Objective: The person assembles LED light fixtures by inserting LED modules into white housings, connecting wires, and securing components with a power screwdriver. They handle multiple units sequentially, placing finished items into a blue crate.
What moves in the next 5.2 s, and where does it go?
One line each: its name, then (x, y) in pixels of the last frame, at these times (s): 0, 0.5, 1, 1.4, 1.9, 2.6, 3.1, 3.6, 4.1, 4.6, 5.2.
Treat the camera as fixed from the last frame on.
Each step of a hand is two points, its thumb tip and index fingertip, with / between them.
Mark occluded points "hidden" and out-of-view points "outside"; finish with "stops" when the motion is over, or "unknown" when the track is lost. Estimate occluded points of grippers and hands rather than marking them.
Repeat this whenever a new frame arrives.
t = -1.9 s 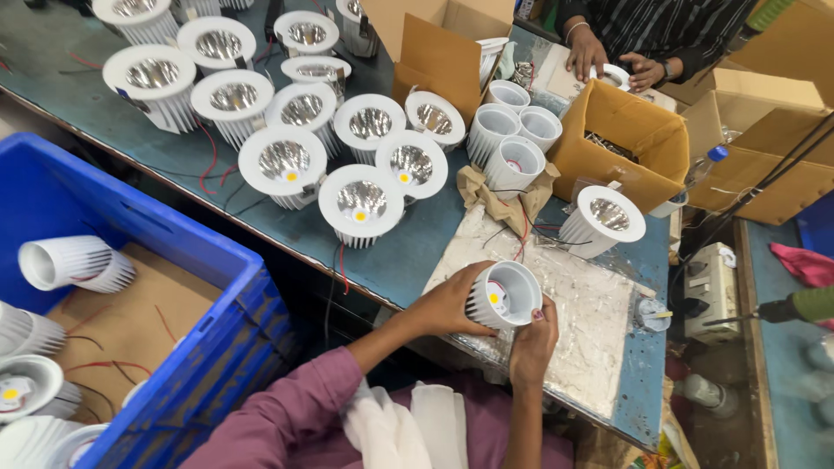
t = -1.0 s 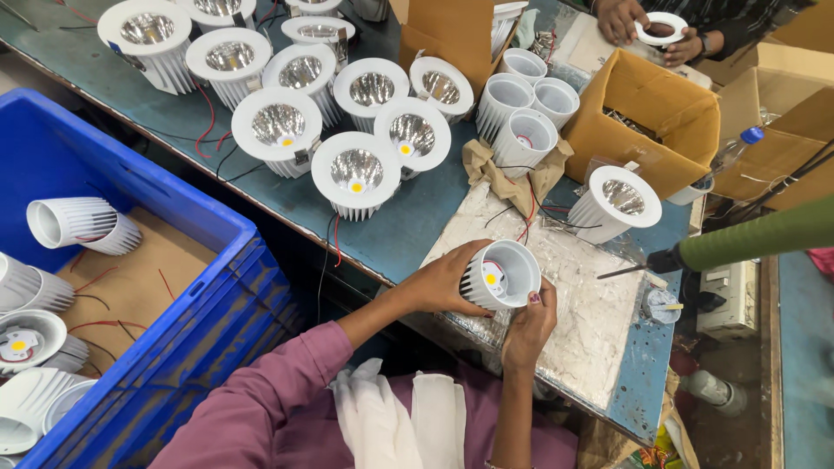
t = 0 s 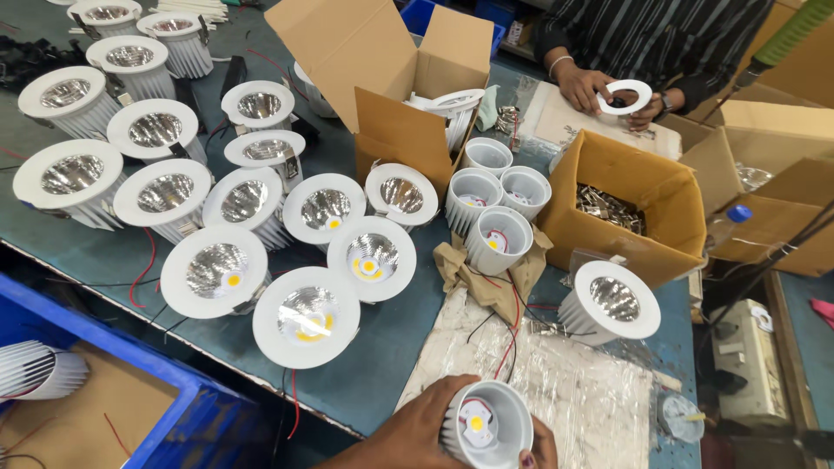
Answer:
white ribbed LED housing with wires: (486, 425) (489, 427) (485, 425) (465, 413) (460, 412) (481, 415) (485, 414) (487, 418) (481, 427) (480, 418) (489, 423)
left hand: (473, 468)/(473, 378) (476, 468)/(473, 380) outside/(474, 380) (450, 453)/(458, 369) (445, 443)/(463, 363) (463, 447)/(488, 370) (470, 449)/(492, 371) (466, 451)/(501, 379) (463, 461)/(497, 380) (459, 453)/(490, 373) (457, 467)/(485, 381)

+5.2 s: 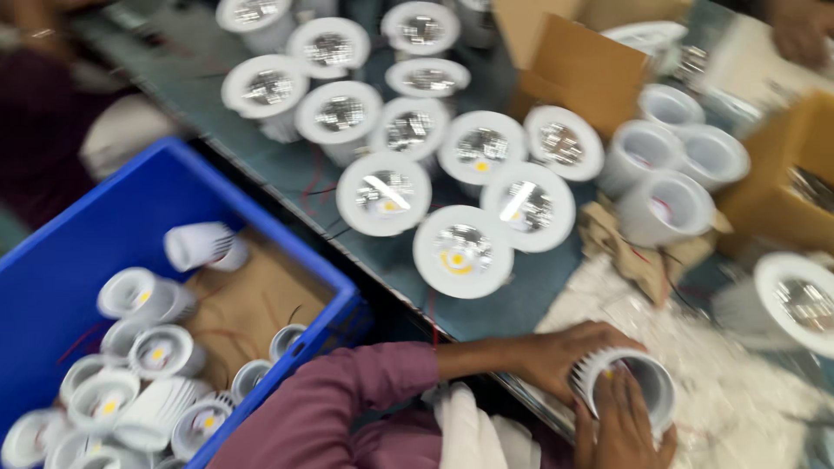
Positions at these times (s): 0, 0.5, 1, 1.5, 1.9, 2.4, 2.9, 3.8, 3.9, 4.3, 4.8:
white ribbed LED housing with wires: (622, 387) (624, 385) (625, 384) (624, 384) (623, 389) (628, 405) (619, 401) (623, 414) (624, 413) (621, 417) (600, 378)
left hand: (586, 417)/(634, 348) (589, 417)/(638, 347) (594, 411)/(643, 347) (593, 413)/(640, 348) (594, 416)/(642, 351) (601, 426)/(647, 364) (597, 427)/(631, 375) (589, 418)/(653, 391) (588, 416)/(652, 396) (590, 437)/(664, 400) (583, 407)/(639, 362)
right hand: (578, 408)/(607, 378) (589, 420)/(601, 387) (698, 460)/outside (586, 411)/(624, 377) (643, 431)/(639, 408) (618, 422)/(622, 391) (607, 427)/(609, 398) (611, 441)/(615, 405) (610, 442)/(615, 408) (597, 440)/(607, 410) (582, 410)/(585, 368)

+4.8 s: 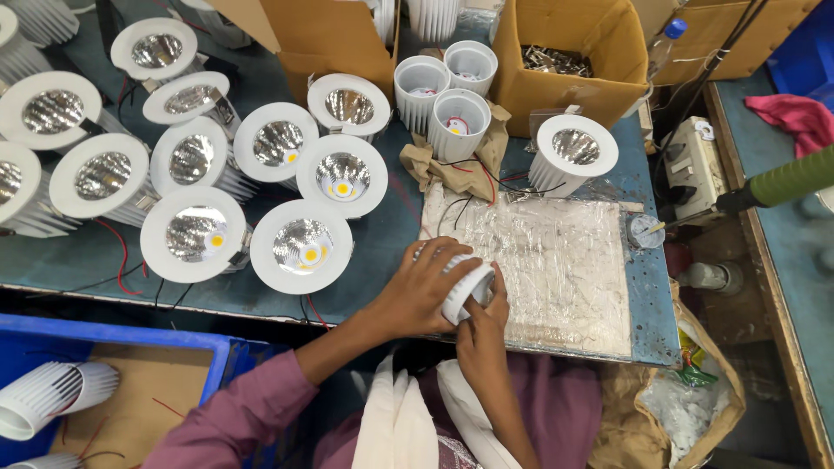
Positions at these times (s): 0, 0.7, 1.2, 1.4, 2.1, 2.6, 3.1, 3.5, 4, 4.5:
white ribbed LED housing with wires: (467, 288) (484, 270) (488, 272) (481, 284) (473, 291) (480, 282) stops
left hand: (464, 320)/(478, 260) (499, 310)/(469, 234) (500, 313)/(479, 236) (481, 330)/(484, 248) (459, 247)/(479, 255) (482, 225)/(499, 257) (491, 224)/(502, 260) (489, 227)/(490, 258) (498, 230)/(504, 263) (495, 239)/(502, 257)
right hand: (471, 321)/(456, 287) (550, 297)/(557, 302) (498, 283)/(484, 269) (491, 293)/(475, 280) (466, 308)/(461, 284) (446, 312)/(468, 275) (451, 318)/(467, 275) (468, 323)/(467, 279) (491, 299)/(483, 273) (467, 315)/(466, 276)

